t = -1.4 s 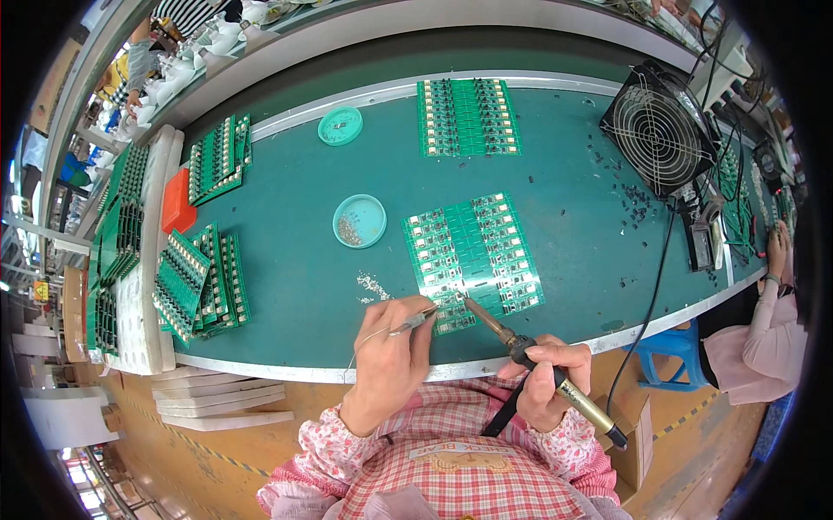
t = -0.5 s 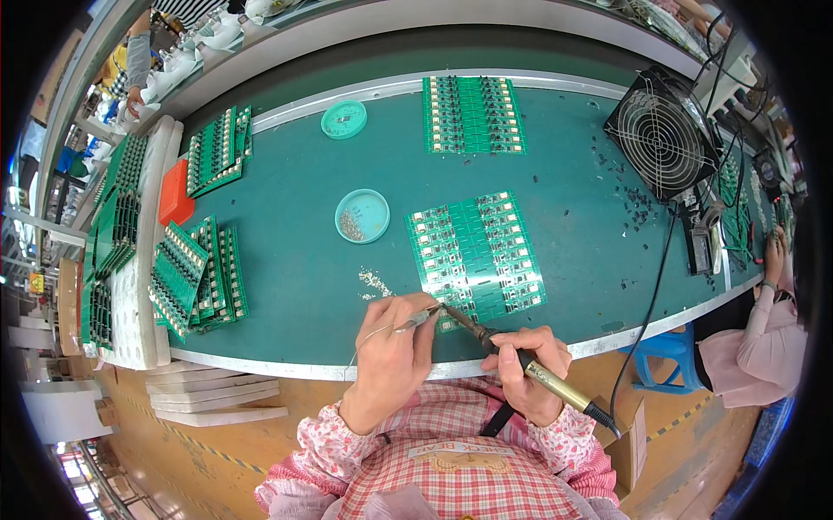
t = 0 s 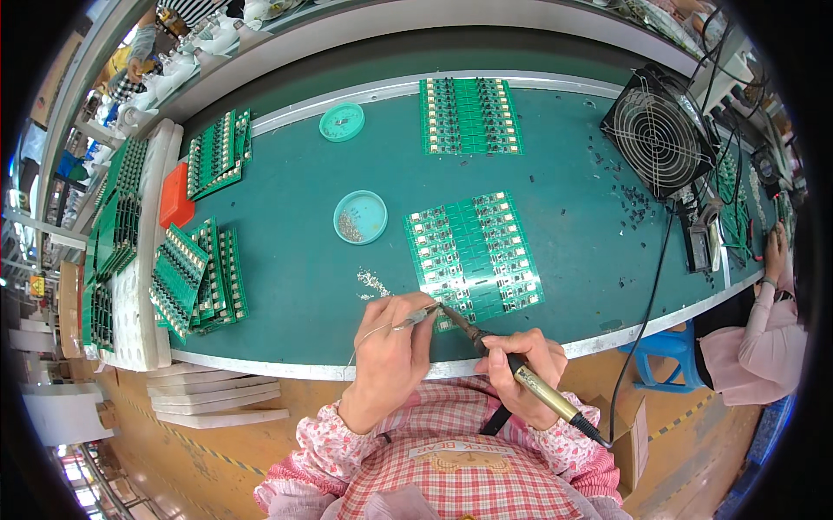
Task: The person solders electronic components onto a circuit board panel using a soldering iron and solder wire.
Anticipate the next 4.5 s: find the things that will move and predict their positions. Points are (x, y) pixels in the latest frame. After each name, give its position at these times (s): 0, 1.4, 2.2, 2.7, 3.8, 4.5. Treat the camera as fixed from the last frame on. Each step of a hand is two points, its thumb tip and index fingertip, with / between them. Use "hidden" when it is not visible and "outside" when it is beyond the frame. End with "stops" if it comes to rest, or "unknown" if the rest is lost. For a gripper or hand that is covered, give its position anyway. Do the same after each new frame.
soldering iron: (517, 369) (468, 321) (547, 308) (546, 315) (555, 327) (556, 338)
metal tweezers: (414, 318) (409, 342) (340, 309) (354, 316) (382, 325) (407, 335)
thin solder wire: (368, 334) (361, 347) (308, 333) (320, 336) (342, 340) (365, 346)
left hand: (425, 317)/(429, 304) (419, 340)/(425, 326) (366, 312)/(364, 304) (374, 316)/(373, 306) (405, 325)/(405, 311) (425, 330)/(430, 317)
right hand: (486, 349)/(493, 343) (447, 341)/(443, 326) (524, 307)/(525, 298) (522, 310)/(521, 300) (527, 316)/(537, 305) (526, 325)/(537, 313)

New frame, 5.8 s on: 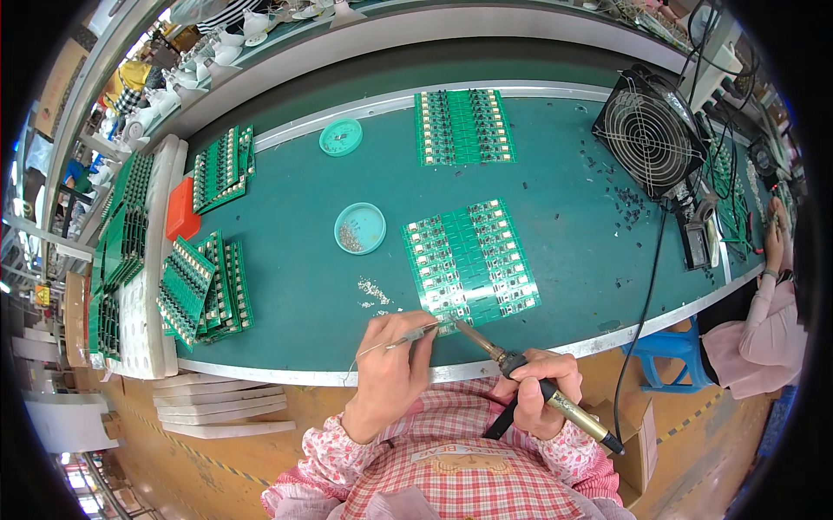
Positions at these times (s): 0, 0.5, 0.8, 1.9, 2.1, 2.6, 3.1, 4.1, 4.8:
soldering iron: (539, 382) (528, 373) (522, 371) (526, 375) (520, 368) (515, 296) (514, 318) hidden (519, 325)
metal tweezers: (414, 335) (413, 336) (413, 336) (417, 332) (406, 334) (423, 320) (338, 323) (344, 332) (401, 343)
thin solder wire: (368, 350) (369, 349) (369, 350) (372, 346) (361, 350) (377, 342) (308, 345) (316, 351) (363, 354)
left hand: (426, 334)/(430, 322) (426, 335)/(431, 323) (425, 336)/(432, 323) (429, 331)/(435, 320) (422, 334)/(427, 323) (436, 329)/(431, 310) (359, 322)/(355, 315) (363, 328)/(362, 321) (422, 341)/(422, 330)
right hand: (520, 387)/(524, 370) (496, 363)/(505, 360) (487, 364)/(498, 361) (497, 369)/(503, 365) (490, 358)/(493, 352) (501, 316)/(503, 281) (493, 319)/(499, 288) unknown

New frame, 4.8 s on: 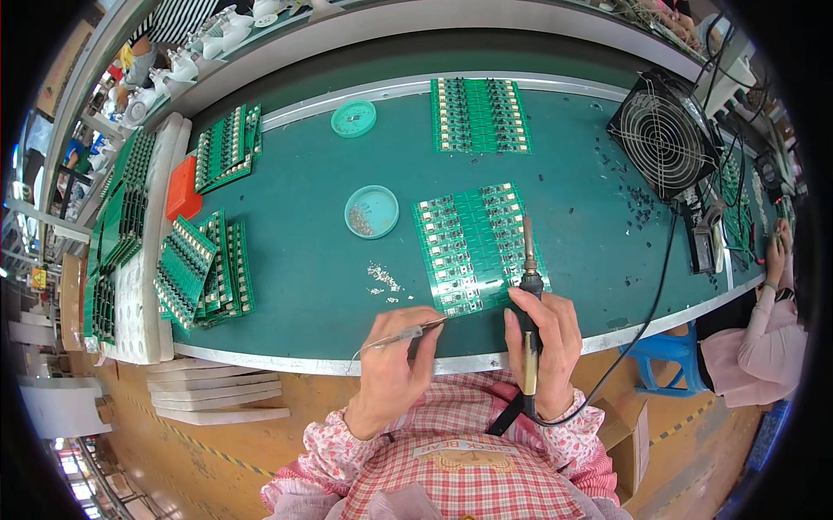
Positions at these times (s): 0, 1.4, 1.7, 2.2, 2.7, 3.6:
soldering iron: (531, 318) (542, 387) (540, 387) (530, 379) (511, 390) (558, 304)
right hand: (510, 317)/(517, 290) (515, 385)/(526, 372) (518, 388)/(529, 373) (503, 371)/(513, 363) (492, 379)/(495, 371) (535, 309)/(547, 274)

